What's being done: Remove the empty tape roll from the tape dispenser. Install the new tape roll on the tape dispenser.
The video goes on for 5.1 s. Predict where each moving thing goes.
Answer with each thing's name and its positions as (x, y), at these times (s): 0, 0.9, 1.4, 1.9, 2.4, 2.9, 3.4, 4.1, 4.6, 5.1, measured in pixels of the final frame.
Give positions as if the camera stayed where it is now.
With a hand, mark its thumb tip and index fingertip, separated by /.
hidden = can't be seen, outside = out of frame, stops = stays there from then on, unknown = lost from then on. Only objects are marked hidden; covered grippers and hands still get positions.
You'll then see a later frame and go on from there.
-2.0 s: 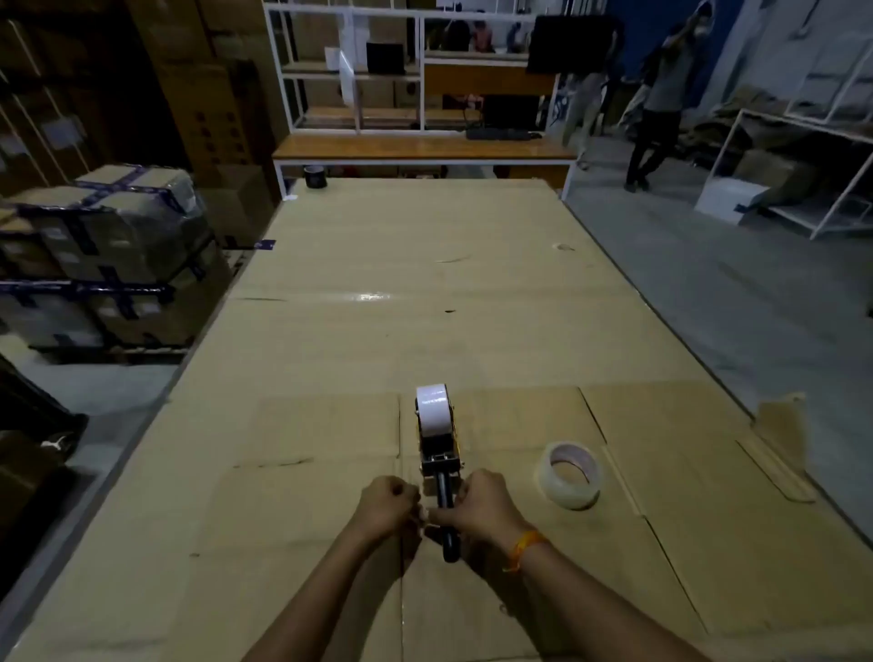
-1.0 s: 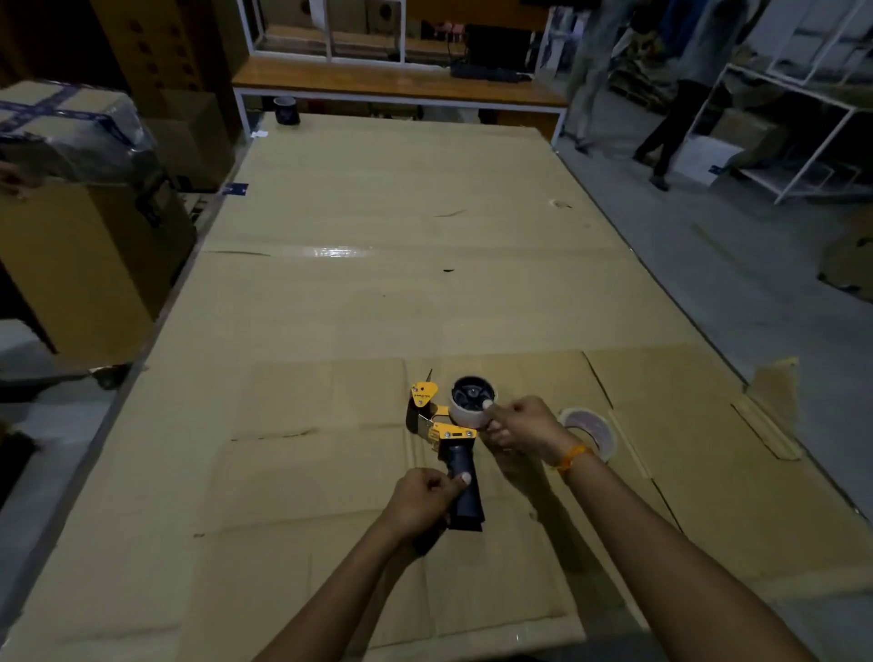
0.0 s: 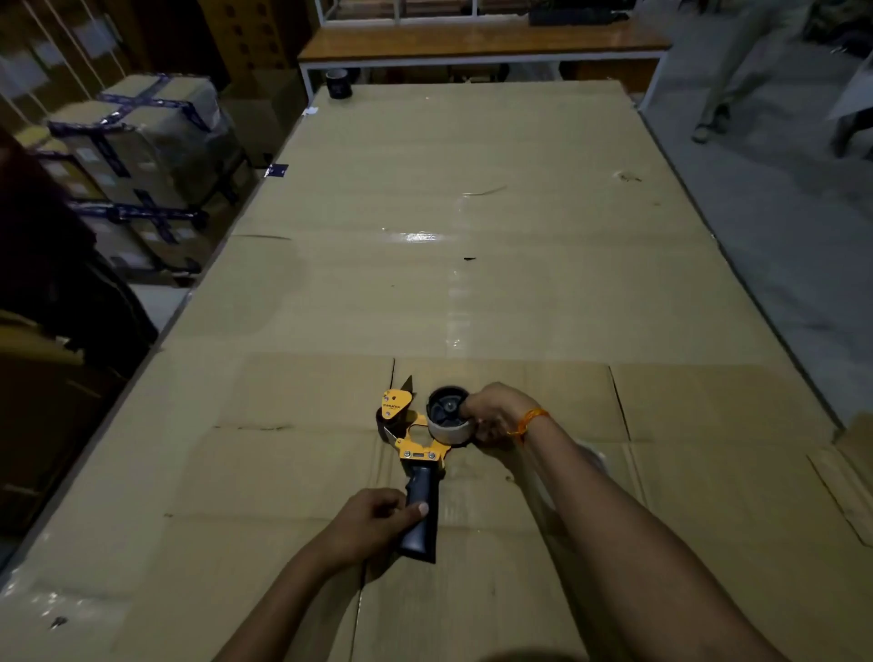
empty tape roll core: (450, 418) (451, 416) (448, 413) (444, 408) (443, 409) (444, 407) (450, 408) (468, 384) (546, 409) (549, 410)
full clear tape roll: (584, 464) (584, 464) (584, 464) (584, 464) (584, 464) (584, 464) (584, 464) (584, 464) (584, 464) (569, 474)
left hand: (428, 502)/(399, 530) (439, 392)/(428, 393) (437, 393)/(437, 388) (432, 394)/(439, 382) (431, 392)/(430, 384) (430, 391)/(422, 386) (430, 397)/(424, 393) (459, 374)/(443, 377) (423, 423)/(409, 433) (428, 503)/(399, 520)
right hand: (468, 413)/(472, 419) (467, 412)/(475, 424) (465, 406)/(475, 409) (458, 403)/(475, 402) (460, 397)/(477, 398) (454, 401)/(473, 402) (464, 411)/(487, 406) (442, 417)/(453, 360) (538, 431)/(551, 395) (534, 484)/(586, 442)

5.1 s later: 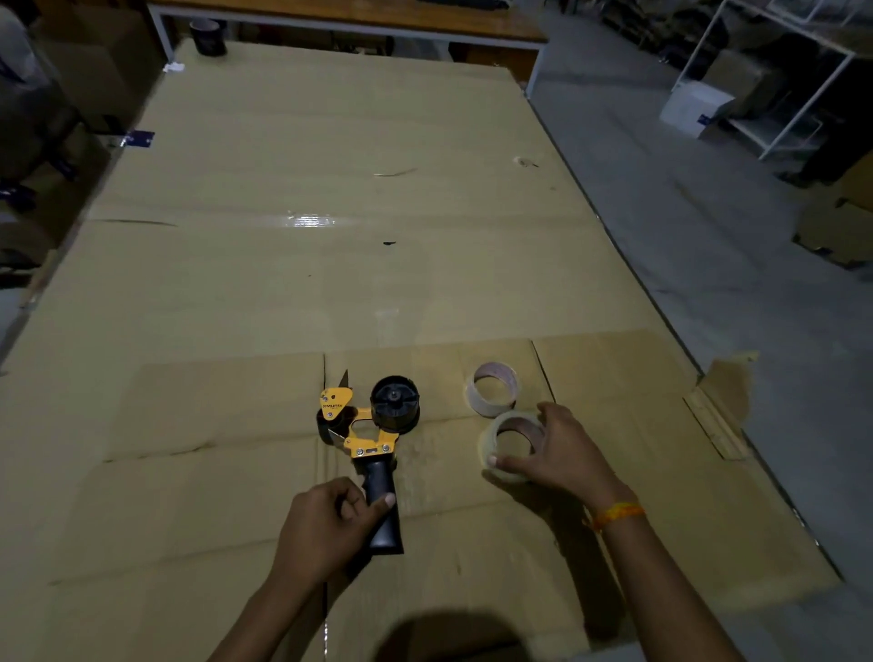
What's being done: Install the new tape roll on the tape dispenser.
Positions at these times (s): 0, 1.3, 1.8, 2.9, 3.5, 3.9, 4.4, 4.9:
yellow and black tape dispenser: (371, 444) (368, 445) (370, 446) (366, 446) (356, 433) (367, 447) stops
full clear tape roll: (513, 445) (385, 390) (378, 385) (367, 398) (382, 395) (376, 399) (381, 401) (369, 411)
left hand: (388, 499)/(360, 523) (389, 515)/(367, 546) (389, 514)/(368, 531) (391, 516)/(368, 535) (389, 516)/(369, 539) (390, 518)/(369, 539) (397, 522)/(388, 527) (391, 485)/(405, 497)
right hand: (490, 461)/(526, 413) (375, 429)/(405, 363) (375, 422)/(389, 358) (372, 424)/(358, 369) (359, 459)/(335, 447) (379, 418)/(384, 406) (409, 429)/(396, 418) (363, 419)/(356, 405)

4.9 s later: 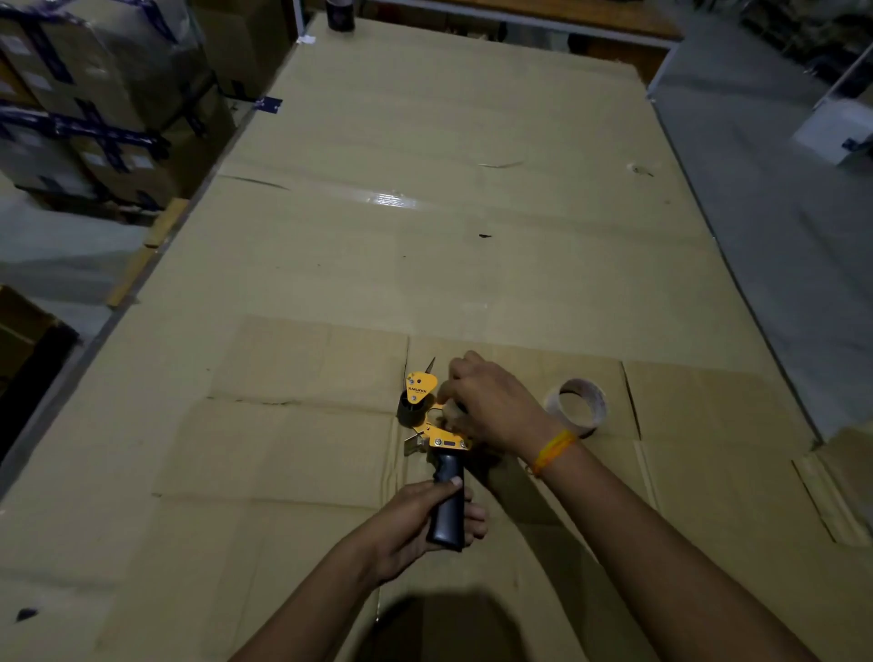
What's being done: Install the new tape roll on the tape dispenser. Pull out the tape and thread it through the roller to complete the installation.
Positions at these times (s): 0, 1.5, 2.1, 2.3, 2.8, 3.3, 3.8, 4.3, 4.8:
yellow and black tape dispenser: (442, 441) (470, 409) (465, 404) (461, 397) (459, 417) (475, 431) (470, 437) (469, 445) (470, 451)
full clear tape roll: (461, 407) (466, 391) (464, 387) (462, 379) (461, 400) (474, 417) (468, 429) (466, 439) (467, 446)
left hand: (462, 483)/(472, 498) (480, 465)/(480, 458) (470, 458)/(467, 455) (462, 454)/(448, 454) (455, 471)/(444, 470) (480, 472)/(472, 490) (475, 489)/(468, 520) (476, 504)/(470, 528) (475, 509)/(474, 529)
right hand: (445, 411)/(439, 395) (488, 386)/(480, 379) (487, 379)/(476, 372) (483, 372)/(478, 361) (492, 346)/(490, 339) (493, 349)/(493, 352) (496, 359)/(496, 362) (494, 348)/(492, 353) (477, 370)/(482, 374)

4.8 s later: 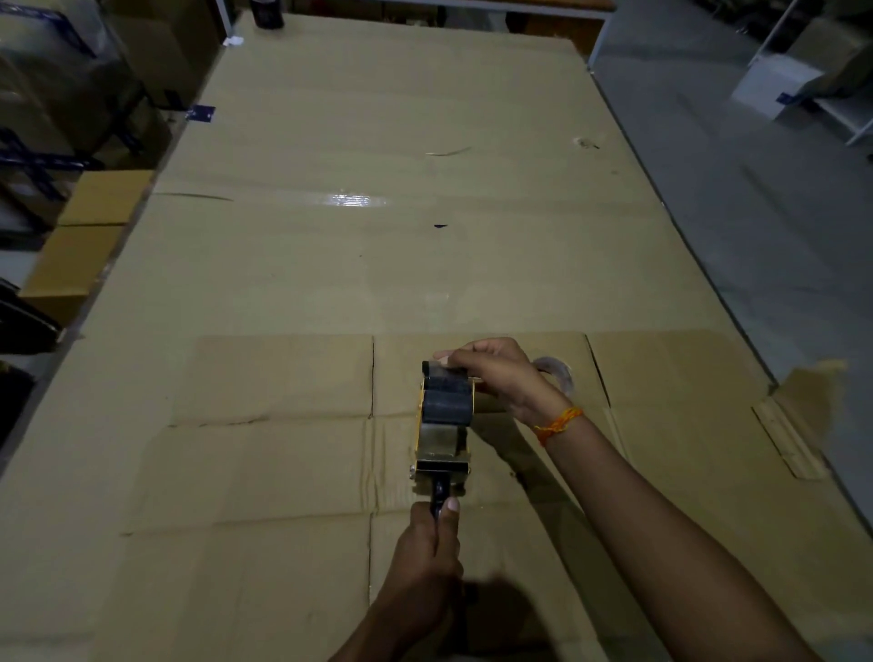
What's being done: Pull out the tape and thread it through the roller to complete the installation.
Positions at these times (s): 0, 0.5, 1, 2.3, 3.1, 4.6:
yellow and black tape dispenser: (443, 442) (439, 452) (446, 454) (433, 441) (443, 448) (421, 435)
full clear tape roll: (439, 438) (437, 447) (442, 449) (434, 427) hidden (433, 406)
left hand: (453, 499)/(455, 518) (454, 506)/(455, 527) (456, 517)/(455, 526) (430, 440)/(443, 514) (476, 484)/(463, 507) (465, 476)/(456, 489)
right hand: (441, 361)/(446, 365) (435, 377)/(437, 374) (444, 381)/(441, 369) (433, 364)/(434, 356) (438, 365)/(434, 364) (482, 396)/(480, 409)

